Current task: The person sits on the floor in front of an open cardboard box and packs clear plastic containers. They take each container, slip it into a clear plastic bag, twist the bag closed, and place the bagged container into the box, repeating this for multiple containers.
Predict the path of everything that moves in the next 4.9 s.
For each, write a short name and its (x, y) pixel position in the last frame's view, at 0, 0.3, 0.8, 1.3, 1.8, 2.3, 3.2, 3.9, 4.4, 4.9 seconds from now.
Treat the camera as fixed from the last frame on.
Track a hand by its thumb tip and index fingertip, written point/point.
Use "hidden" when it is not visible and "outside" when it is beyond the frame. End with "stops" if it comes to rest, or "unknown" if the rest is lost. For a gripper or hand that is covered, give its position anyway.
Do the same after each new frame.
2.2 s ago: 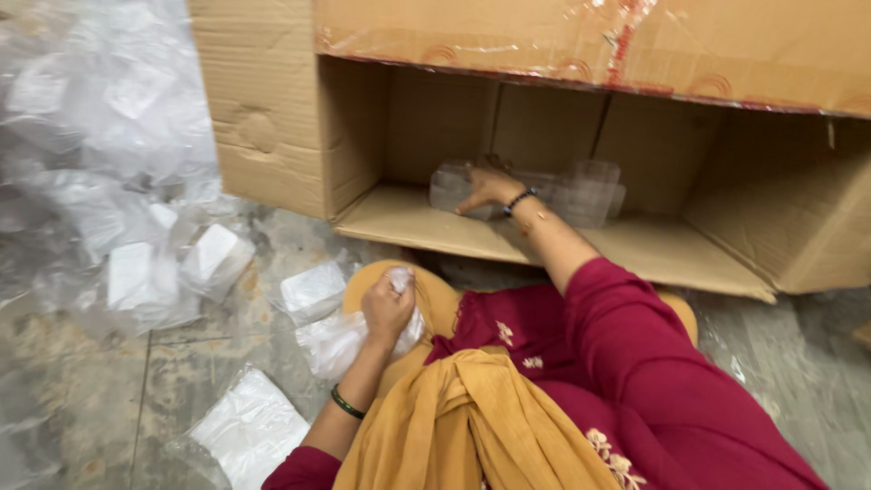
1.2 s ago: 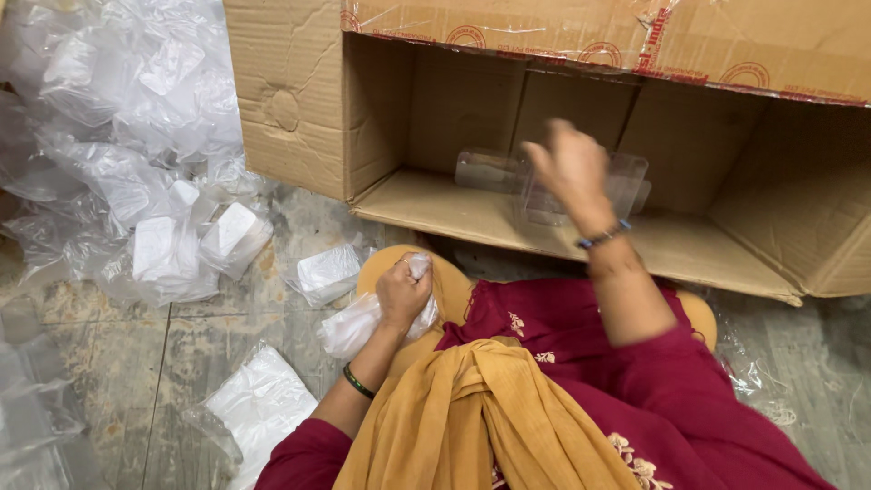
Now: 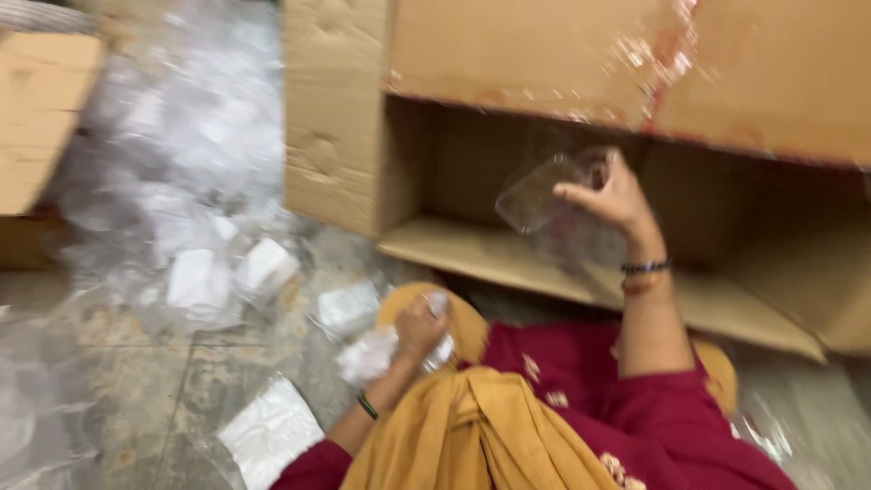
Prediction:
bunch of plastic bags: (384, 348) (419, 308) (463, 281) (464, 281) (464, 280) (461, 284) (483, 297) (492, 295) (491, 321) (439, 338)
clear plastic container: (542, 193) (565, 240) (558, 245) (558, 246) (554, 245) (553, 248) (512, 265) (530, 288) (521, 306) (503, 320)
clear plastic container: (629, 237) (629, 237) (628, 239) (651, 235) (616, 229) stops
clear plastic bag: hidden hidden hidden hidden hidden hidden hidden (525, 285) (522, 305) (520, 314)
left hand: (448, 300)/(436, 301) (490, 260)/(479, 258) (554, 262)/(535, 246) (551, 257)/(534, 245) (545, 256)/(534, 250) (544, 260)/(536, 252) (495, 222)/(508, 218) (519, 242)/(517, 225) (518, 256)/(508, 271) (483, 269)/(495, 275)
right hand: (556, 191)/(583, 159) (582, 231)/(598, 198) (604, 227)/(638, 193) (619, 222)/(664, 200) (624, 222)/(634, 210) (623, 247)/(656, 247) (582, 260)/(598, 234) (539, 248)/(539, 239) (544, 258)/(538, 258) (569, 264)/(566, 267)

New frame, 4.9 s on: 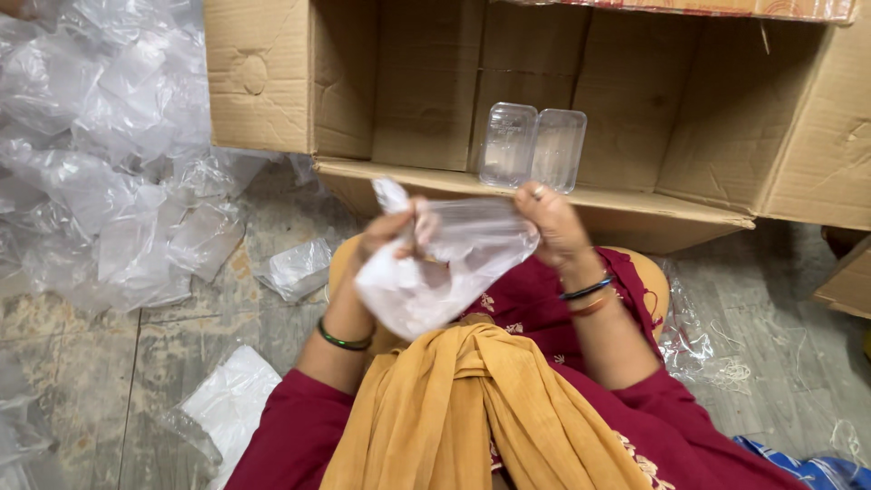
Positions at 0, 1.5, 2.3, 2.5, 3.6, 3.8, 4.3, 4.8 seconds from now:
bunch of plastic bags: (397, 279) (324, 378) (312, 267) (321, 261) (441, 260) (446, 264) (444, 264) (464, 266)
clear plastic container: (456, 252) (346, 302) (267, 216) stops
clear plastic bag: (470, 242) (352, 308) (271, 221) stops
clear plastic bag: hidden hidden hidden hidden (464, 246) (467, 246) (471, 246) (487, 260)
left hand: (432, 206)/(445, 212) (304, 294)/(326, 293) (261, 197)/(250, 227) (280, 215)/(288, 206) (451, 207)/(451, 212) (457, 205)/(451, 226) (460, 212)/(451, 212) (477, 223)/(478, 230)
right hand: (516, 195)/(514, 198) (362, 257)/(364, 249) (411, 247)/(414, 243) (390, 241)/(392, 222) (482, 201)/(479, 204) (491, 209)/(488, 209) (501, 206)/(496, 211) (505, 197)/(500, 208)

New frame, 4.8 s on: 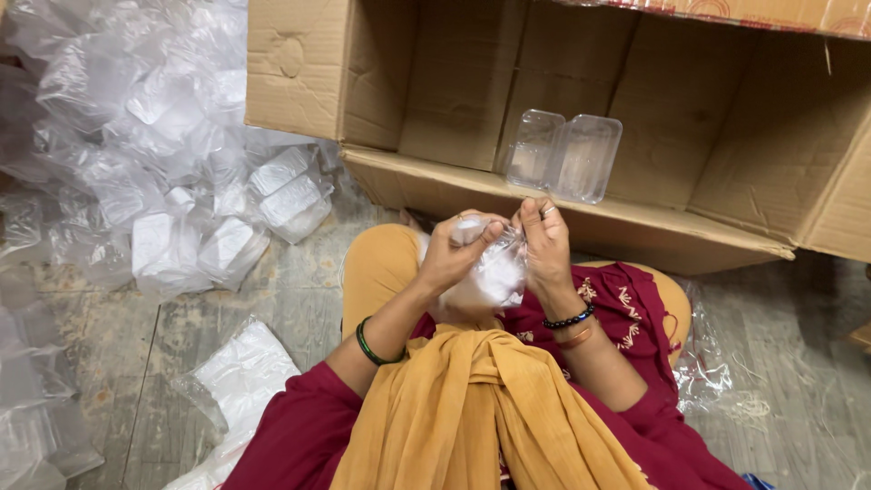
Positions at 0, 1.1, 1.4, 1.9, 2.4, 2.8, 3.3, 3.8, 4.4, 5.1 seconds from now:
bunch of plastic bags: (479, 269) (467, 269) (462, 278) (420, 259) (486, 264) (472, 244) (513, 195) (370, 278) (343, 347) (379, 224)
clear plastic container: (587, 158) (587, 158) (587, 158) (587, 158) (587, 158) (587, 158) (591, 166) (417, 244) (389, 280) (286, 196)
clear plastic bag: (504, 265) (491, 263) (494, 266) (532, 276) (560, 271) (560, 268) (591, 164) (422, 262) (391, 277) (288, 200)
left hand: (497, 227)/(497, 234) (488, 223)/(477, 242) (496, 226)/(477, 245) (473, 216)/(474, 222) (541, 235)/(533, 238) (492, 190)/(498, 198) (565, 123)/(564, 123) (392, 209)/(393, 214) (347, 252)/(366, 245) (354, 177)/(363, 165)
right hand: (529, 203)/(522, 214) (511, 224)/(508, 227) (526, 213)/(518, 226) (576, 226)/(575, 214) (563, 208)/(565, 203) (575, 238)/(567, 234) (621, 123)/(622, 135) (456, 235)/(442, 237) (382, 227)/(397, 226) (414, 221)/(416, 193)

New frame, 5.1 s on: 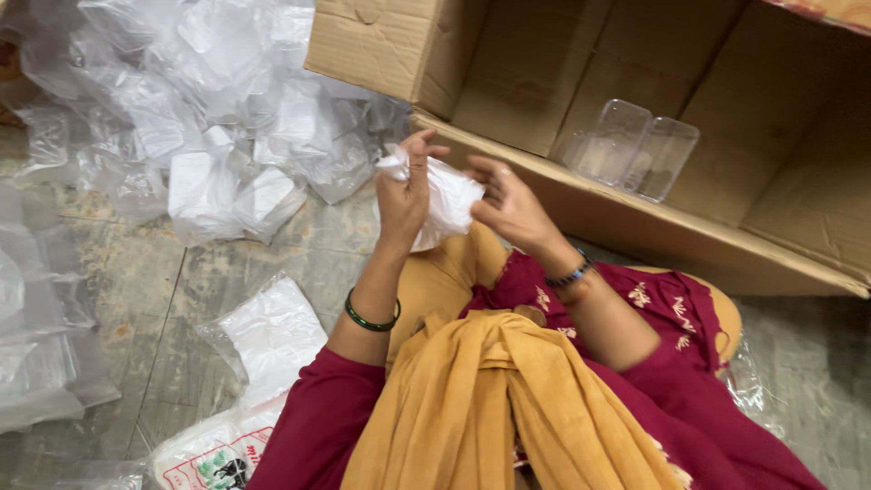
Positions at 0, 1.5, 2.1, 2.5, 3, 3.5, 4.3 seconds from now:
bunch of plastic bags: (435, 197) (501, 184) (484, 192) (404, 279) (335, 243) (387, 190) (470, 229)
clear plastic container: (612, 142) (612, 142) (542, 159) (453, 210) (320, 135) (300, 114) (300, 114)
clear plastic bag: hidden (562, 178) (529, 175) (449, 214) (323, 134) (304, 118) (304, 118)
left hand: (420, 144)/(427, 132) (560, 121)/(563, 117) (512, 112)/(515, 115) (411, 210)/(419, 207) (281, 147)/(314, 138) (364, 137)/(364, 144) (501, 168)/(491, 181)
right hand: (472, 200)/(476, 171) (622, 145)/(626, 134) (580, 152)/(568, 160) (456, 223)/(455, 217) (448, 215)/(452, 202) (457, 193)/(456, 175) (533, 170)/(529, 173)

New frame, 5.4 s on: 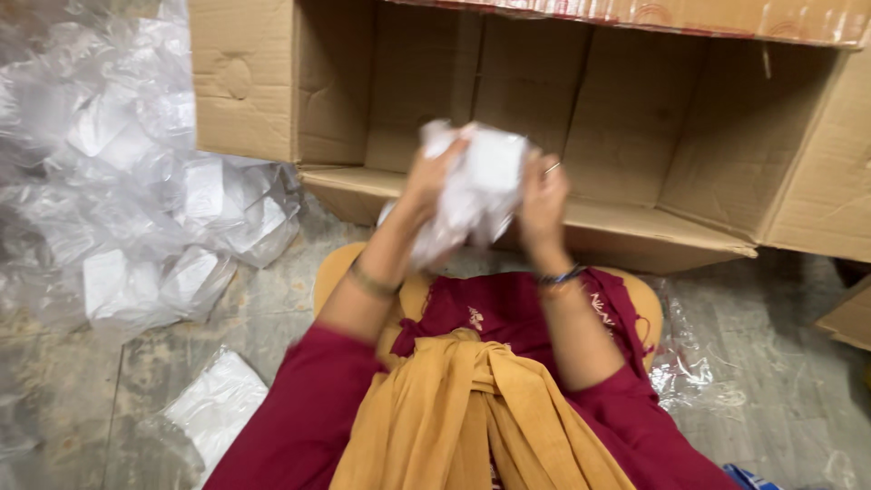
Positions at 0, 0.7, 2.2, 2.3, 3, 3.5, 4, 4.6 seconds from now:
bunch of plastic bags: (433, 204) (338, 372) (380, 243) (380, 249) (385, 245) (394, 237) (443, 274) (407, 318)
clear plastic container: (493, 166) (397, 322) hidden hidden hidden hidden hidden hidden
clear plastic container: (502, 173) (502, 173) (515, 195) (512, 197) (489, 205) (490, 212) (516, 226) (475, 275)
clear plastic container: hidden hidden hidden hidden hidden hidden (507, 179) (479, 265)
clear plastic bag: (485, 184) (399, 312) hidden hidden hidden hidden hidden hidden
left hand: (464, 136)/(471, 139) (370, 300)/(387, 305) (444, 207)/(442, 203) (444, 213)/(439, 209) (468, 221)/(441, 213) (472, 220)/(457, 207) (485, 219)/(478, 195) (484, 251)/(465, 253)
right hand: (528, 161)/(521, 176) (379, 249)/(390, 251) (503, 199)/(512, 166) (501, 204)/(509, 167) (481, 218)/(474, 175) (468, 183)/(490, 176) (527, 178)/(537, 154) (506, 269)/(489, 245)

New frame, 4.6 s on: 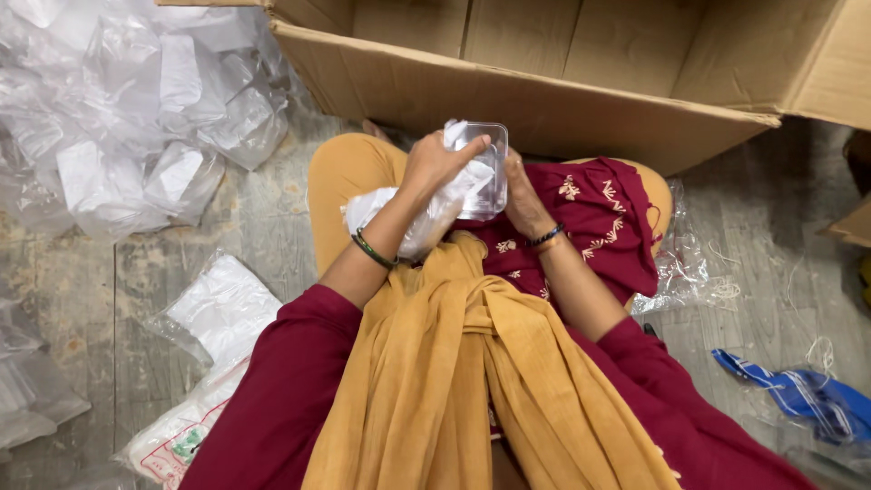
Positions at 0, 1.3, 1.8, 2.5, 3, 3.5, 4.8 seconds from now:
bunch of plastic bags: (408, 215) (420, 214) (441, 230) (404, 245) (374, 253) (340, 267) (280, 186)
clear plastic container: (478, 170) (491, 246) (491, 246) (491, 246) (425, 205) (368, 210) (245, 102)
clear plastic bag: hidden hidden (474, 206) (466, 216) (414, 177) (368, 194) (245, 103)
left hand: (488, 139)/(468, 148) (457, 154)/(440, 175) (458, 183)/(450, 179) (442, 192)/(453, 192) (385, 196)/(401, 200) (339, 208)/(360, 213) (262, 116)/(256, 136)
right hand: (511, 161)/(492, 143) (484, 191)/(484, 169) (493, 171)/(489, 178) (521, 197)/(524, 183) (460, 184)/(456, 189) (399, 190)/(398, 209) (453, 176)/(459, 160)

